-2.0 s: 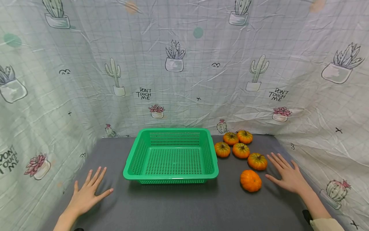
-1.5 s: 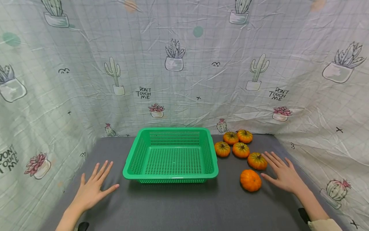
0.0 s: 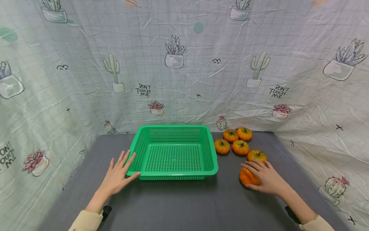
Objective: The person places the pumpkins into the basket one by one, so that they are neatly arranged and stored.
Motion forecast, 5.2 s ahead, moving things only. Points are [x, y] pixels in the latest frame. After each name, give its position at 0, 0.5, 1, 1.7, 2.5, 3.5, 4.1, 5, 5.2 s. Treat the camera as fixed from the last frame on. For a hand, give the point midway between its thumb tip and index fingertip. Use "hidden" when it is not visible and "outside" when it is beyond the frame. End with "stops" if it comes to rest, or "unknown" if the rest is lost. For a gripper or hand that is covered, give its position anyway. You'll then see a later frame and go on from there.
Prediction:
small orange pumpkin: [250, 178] [250, 178] [250, 176] [249, 175] [250, 174] [248, 173] [242, 169] [230, 156] [227, 152]
right hand: [242, 175] [242, 183] [246, 181] [245, 176] [247, 175] [242, 174] [236, 169] [226, 155] [224, 152]

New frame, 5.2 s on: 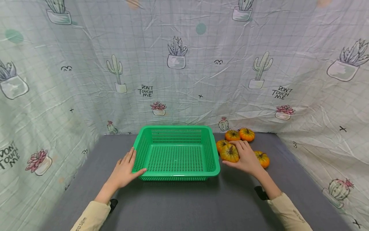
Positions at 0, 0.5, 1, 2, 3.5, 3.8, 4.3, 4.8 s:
small orange pumpkin: [229, 153] [223, 148] [214, 143] [202, 139] [197, 144] stops
right hand: [226, 153] [219, 147] [210, 142] [198, 138] [194, 143] [194, 144] stops

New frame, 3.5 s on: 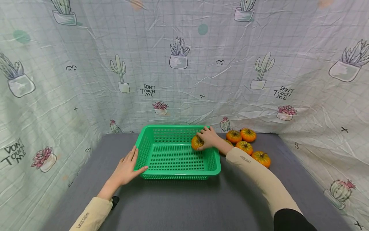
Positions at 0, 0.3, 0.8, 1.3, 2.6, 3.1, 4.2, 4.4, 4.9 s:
right hand: [195, 143] [195, 144] [195, 145] [194, 146] [197, 147] [203, 153] [241, 160] [248, 160] [259, 158]

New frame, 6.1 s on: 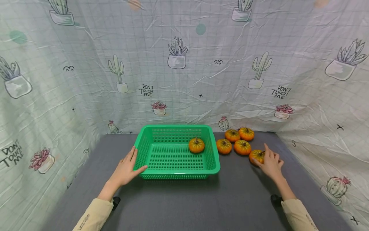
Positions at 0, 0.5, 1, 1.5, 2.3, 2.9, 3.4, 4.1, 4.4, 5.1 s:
small orange pumpkin: [258, 158] [258, 158] [258, 158] [258, 158] [258, 159] [257, 160] [253, 159] [245, 158] [242, 157] [233, 155]
right hand: [258, 151] [256, 155] [256, 156] [257, 155] [257, 159] [255, 159] [251, 157] [244, 158] [241, 157] [232, 155]

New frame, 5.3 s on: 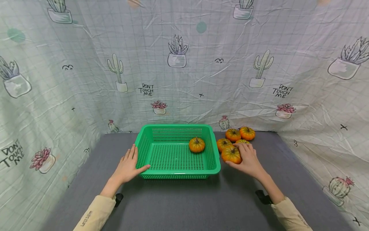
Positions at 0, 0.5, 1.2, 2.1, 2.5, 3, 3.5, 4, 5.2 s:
small orange pumpkin: [231, 155] [224, 153] [213, 152] [205, 152] [202, 151] [199, 152] [199, 154] [198, 156] [198, 159]
right hand: [229, 154] [220, 152] [208, 151] [201, 153] [196, 151] [194, 152] [195, 154] [194, 156] [194, 159]

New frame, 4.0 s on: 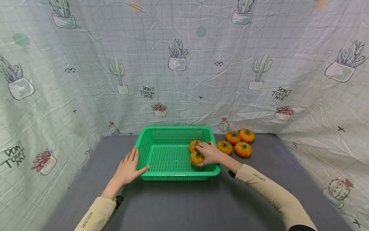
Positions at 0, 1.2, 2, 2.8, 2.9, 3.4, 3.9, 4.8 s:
right hand: [194, 157] [194, 161] [194, 158] [209, 155] [213, 155] [229, 153] [239, 150] [242, 145]

